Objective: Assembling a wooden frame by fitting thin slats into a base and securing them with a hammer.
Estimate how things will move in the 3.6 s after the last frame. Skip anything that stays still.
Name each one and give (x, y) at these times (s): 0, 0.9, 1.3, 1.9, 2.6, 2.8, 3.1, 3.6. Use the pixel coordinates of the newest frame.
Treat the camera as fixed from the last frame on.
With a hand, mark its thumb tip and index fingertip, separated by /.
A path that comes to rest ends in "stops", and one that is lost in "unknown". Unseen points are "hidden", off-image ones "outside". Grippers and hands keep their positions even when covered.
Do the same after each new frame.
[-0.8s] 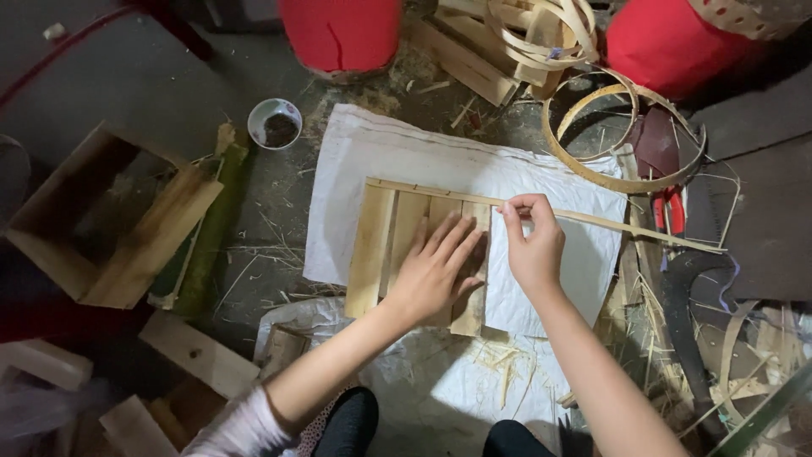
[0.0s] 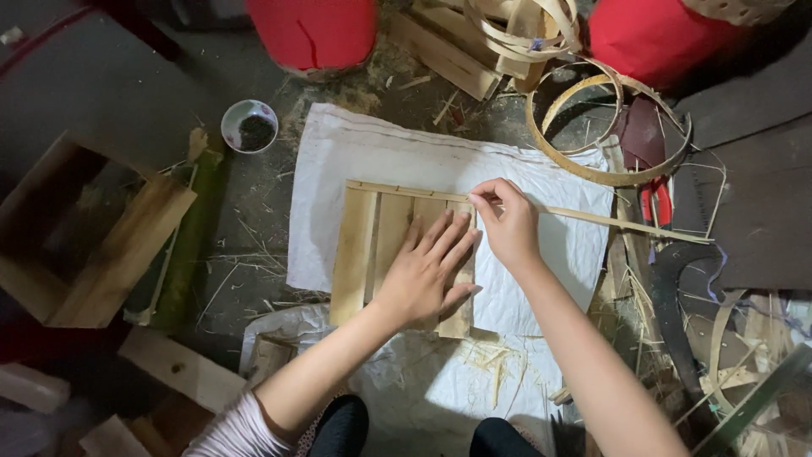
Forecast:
left hand: (476, 291)/(476, 232) (474, 290)/(477, 233) (476, 290)/(477, 233) (475, 292)/(478, 233) (457, 217)/(457, 207) (453, 206)/(450, 202) (449, 206)/(444, 195) (459, 205)/(454, 199)

